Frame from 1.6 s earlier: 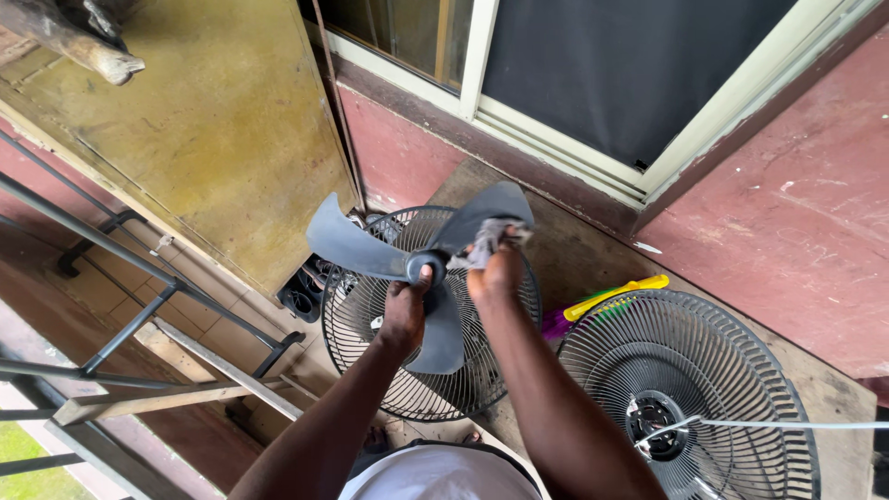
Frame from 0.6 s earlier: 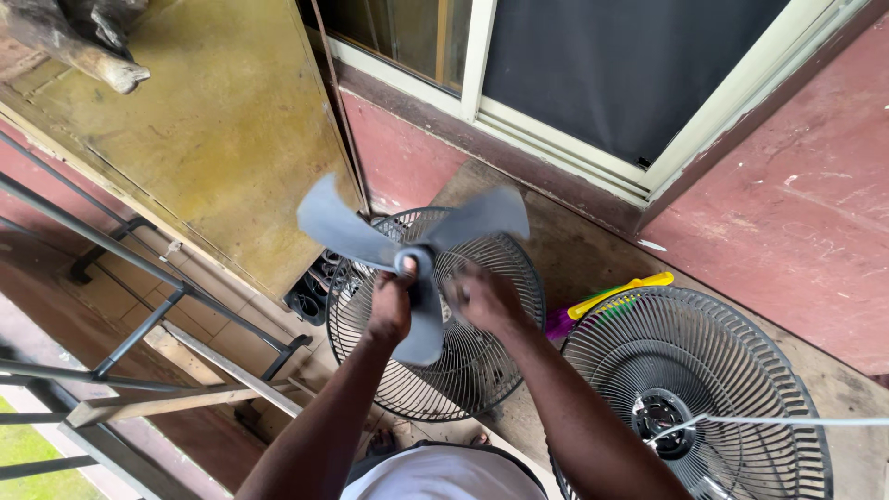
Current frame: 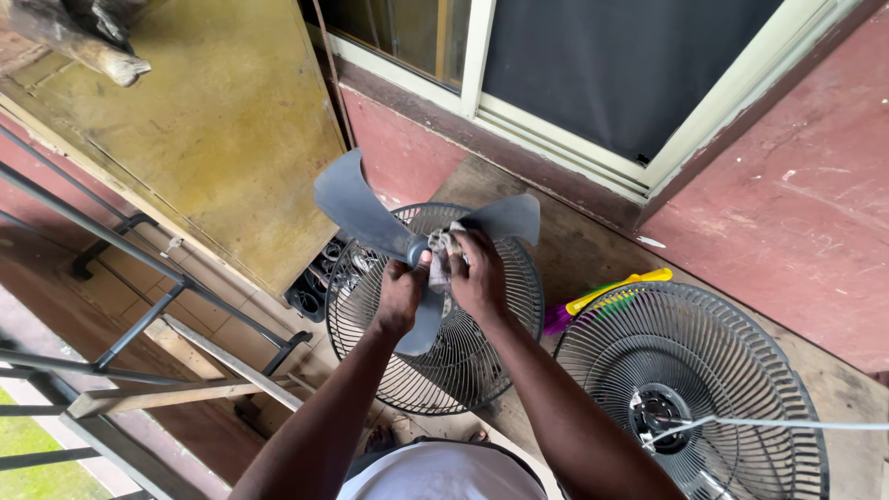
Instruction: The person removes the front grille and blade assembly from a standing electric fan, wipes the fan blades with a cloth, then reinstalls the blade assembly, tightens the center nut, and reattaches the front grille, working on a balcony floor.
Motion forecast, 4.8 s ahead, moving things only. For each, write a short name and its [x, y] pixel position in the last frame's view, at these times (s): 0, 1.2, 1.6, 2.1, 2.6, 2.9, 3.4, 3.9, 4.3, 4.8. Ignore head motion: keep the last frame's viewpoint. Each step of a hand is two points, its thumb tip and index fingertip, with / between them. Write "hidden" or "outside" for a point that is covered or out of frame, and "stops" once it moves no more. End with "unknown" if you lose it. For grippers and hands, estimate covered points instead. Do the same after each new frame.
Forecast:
gray three-blade fan propeller: [424, 253] [434, 283] [428, 280] [437, 283] [441, 286] [439, 289] [451, 294] [446, 299] [448, 306] [447, 310]
dirty white cloth: [442, 254] [447, 275] [432, 280] [449, 278] [444, 274] [437, 272] [467, 241] [452, 242] [454, 239] [479, 227]
left hand: [428, 255]/[435, 254] [452, 297]/[439, 274] [441, 295]/[430, 272] [447, 303]/[434, 281] [457, 308]/[443, 286] [453, 311]/[441, 290] [455, 311]/[443, 291] [457, 316]/[445, 294] [453, 320]/[444, 295] [451, 322]/[447, 302]
right hand: [453, 252]/[455, 231] [456, 278]/[451, 261] [440, 291]/[432, 277] [455, 281]/[448, 265] [448, 263]/[444, 250] [437, 280]/[432, 267] [462, 244]/[462, 232] [456, 246]/[454, 232] [461, 239]/[458, 226] [483, 216]/[486, 201]

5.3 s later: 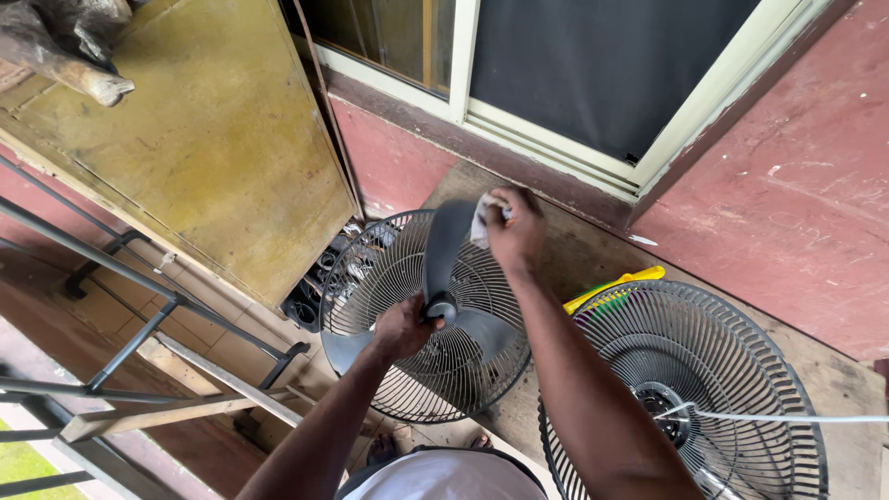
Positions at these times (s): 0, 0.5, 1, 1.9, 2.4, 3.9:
gray three-blade fan propeller: [440, 310] [416, 285] [417, 289] [401, 270] [395, 269] [376, 221]
dirty white cloth: [485, 219] [501, 269] [467, 285] [509, 266] [518, 268] [452, 269]
left hand: [443, 322]/[434, 300] [421, 297]/[422, 274] [423, 302]/[414, 279] [407, 279]/[402, 260] [405, 278]/[393, 264] [375, 228]/[368, 213]
right hand: [490, 207]/[493, 194] [484, 275]/[483, 253] [467, 294]/[455, 272] [498, 271]/[503, 266] [520, 268]/[523, 252] [455, 292]/[455, 273]

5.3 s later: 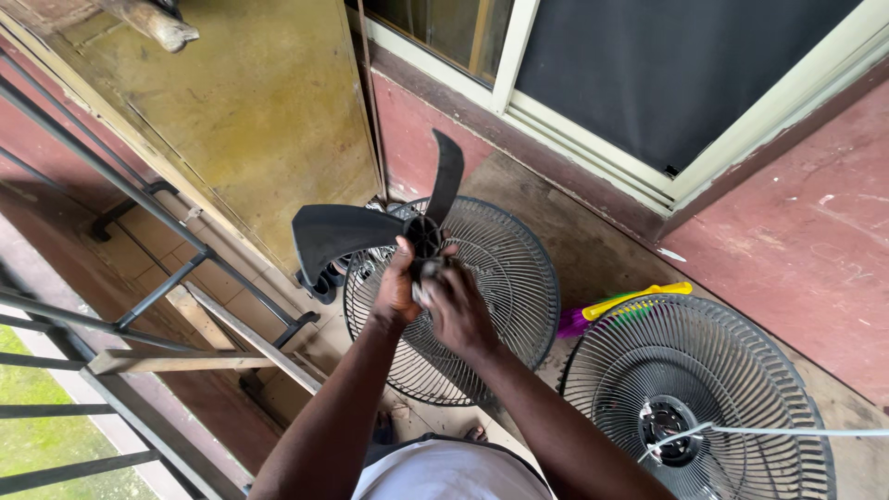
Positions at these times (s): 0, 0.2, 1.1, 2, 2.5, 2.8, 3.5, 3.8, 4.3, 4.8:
gray three-blade fan propeller: [421, 236] [406, 237] [427, 265] [598, 322] [807, 449] [714, 428] [673, 415] [676, 421] [674, 422] [656, 414]
dirty white cloth: [429, 278] [466, 333] hidden [487, 281] stops
left hand: [400, 240]/[438, 238] [384, 240]/[421, 240] [404, 246]/[438, 263] [580, 339]/[572, 314] [646, 441]/[654, 433] [614, 381]/[623, 375] [588, 406]/[546, 374] [592, 405]/[563, 364] [604, 405]/[601, 387] [625, 405]/[622, 396]
right hand: [430, 294]/[429, 278] [467, 328]/[463, 309] [484, 259]/[491, 239] [607, 356]/[616, 337] [814, 473]/[810, 453] [718, 434]/[715, 418] [686, 422]/[687, 409] [687, 423]/[686, 417] [671, 448]/[692, 405] [666, 436]/[674, 434]

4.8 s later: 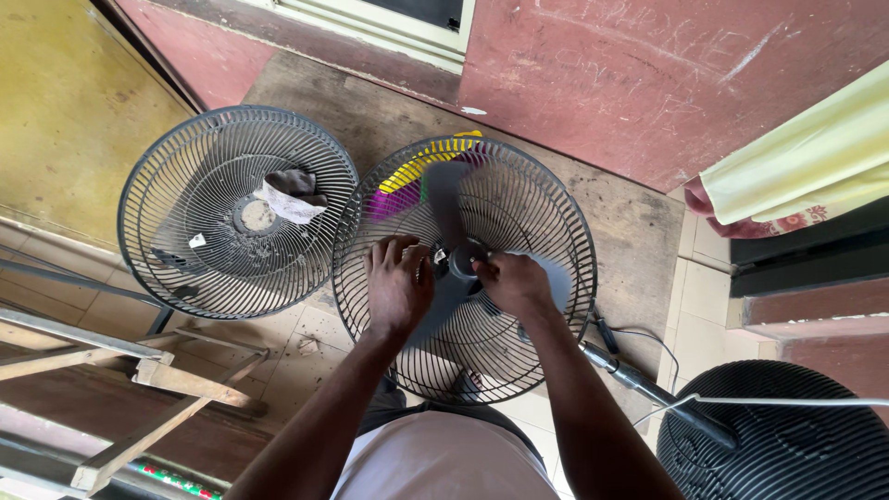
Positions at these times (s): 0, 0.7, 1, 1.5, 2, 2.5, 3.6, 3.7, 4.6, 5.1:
gray three-blade fan propeller: [468, 260] [471, 262] [466, 260] [466, 259] [469, 261] [471, 260] [468, 263] [467, 262] [482, 246] [482, 246]
left hand: [425, 259]/[423, 252] [402, 249]/[401, 242] [394, 247]/[393, 240] [420, 257]/[419, 250] [454, 276]/[449, 250] [461, 279]/[451, 243] [468, 277]/[472, 255] [468, 278]/[470, 255] [546, 330]/[541, 323] [596, 343]/[593, 336]
right hand: [476, 273]/[489, 271] [467, 267]/[485, 227] [474, 252]/[495, 273] [461, 279]/[488, 255] [475, 282]/[487, 258] [486, 277]/[486, 249] [477, 287]/[490, 257] [476, 288]/[490, 256] [595, 341]/[582, 344] [562, 354]/[560, 331]

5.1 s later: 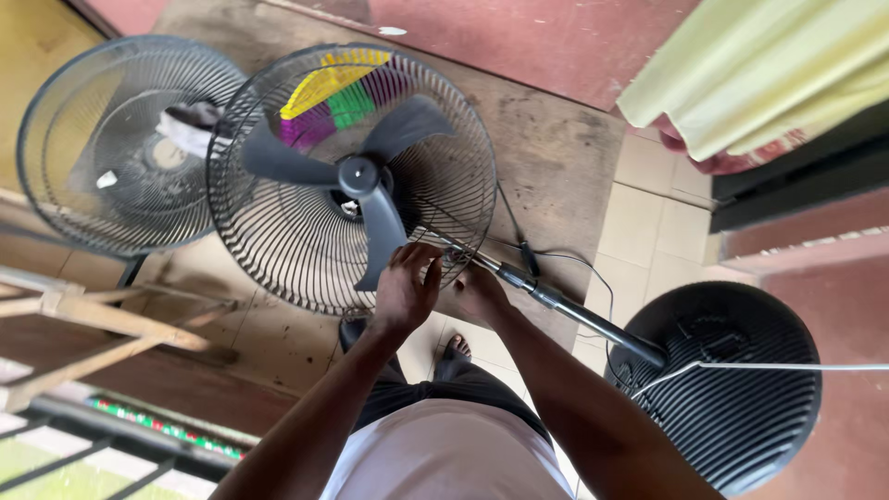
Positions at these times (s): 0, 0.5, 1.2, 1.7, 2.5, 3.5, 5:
black center nut cap: [457, 257] [475, 288] [482, 241] [377, 236] [381, 211] [368, 183] [370, 181]
left hand: [438, 260]/[438, 253] [447, 270]/[446, 267] [481, 254]/[481, 242] [338, 252]/[351, 265] [282, 200]/[310, 215] [323, 189]/[330, 195] [324, 187]/[334, 192]
right hand: [456, 285]/[457, 263] [475, 297]/[474, 283] [508, 249]/[491, 231] [333, 270]/[334, 244] [310, 194]/[319, 201] [328, 185]/[317, 163] [320, 168]/[339, 166]

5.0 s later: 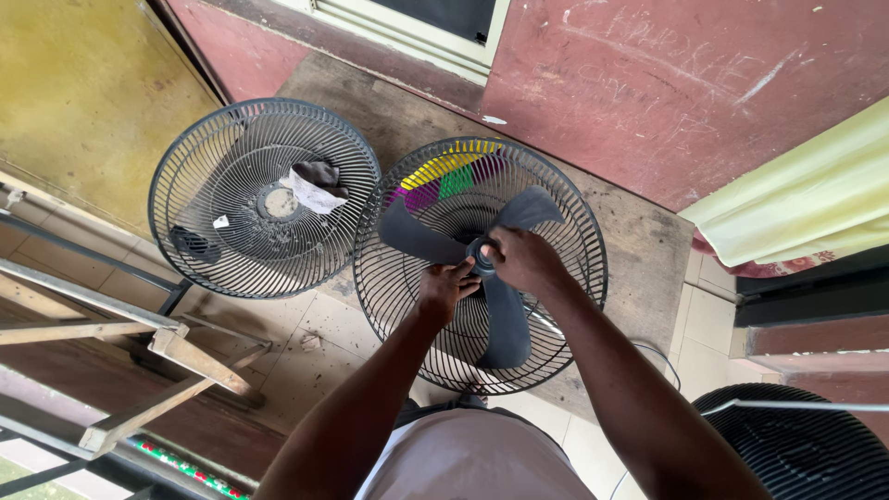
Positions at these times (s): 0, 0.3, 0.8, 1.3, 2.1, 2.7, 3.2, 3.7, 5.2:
right hand: [486, 248]/[497, 246] [474, 258]/[497, 251] [475, 247]/[496, 253] [485, 243]/[499, 253] [488, 263]/[478, 248] [473, 252]/[490, 250] [473, 245]/[505, 257] [475, 255]/[493, 252] [495, 257]/[483, 241]

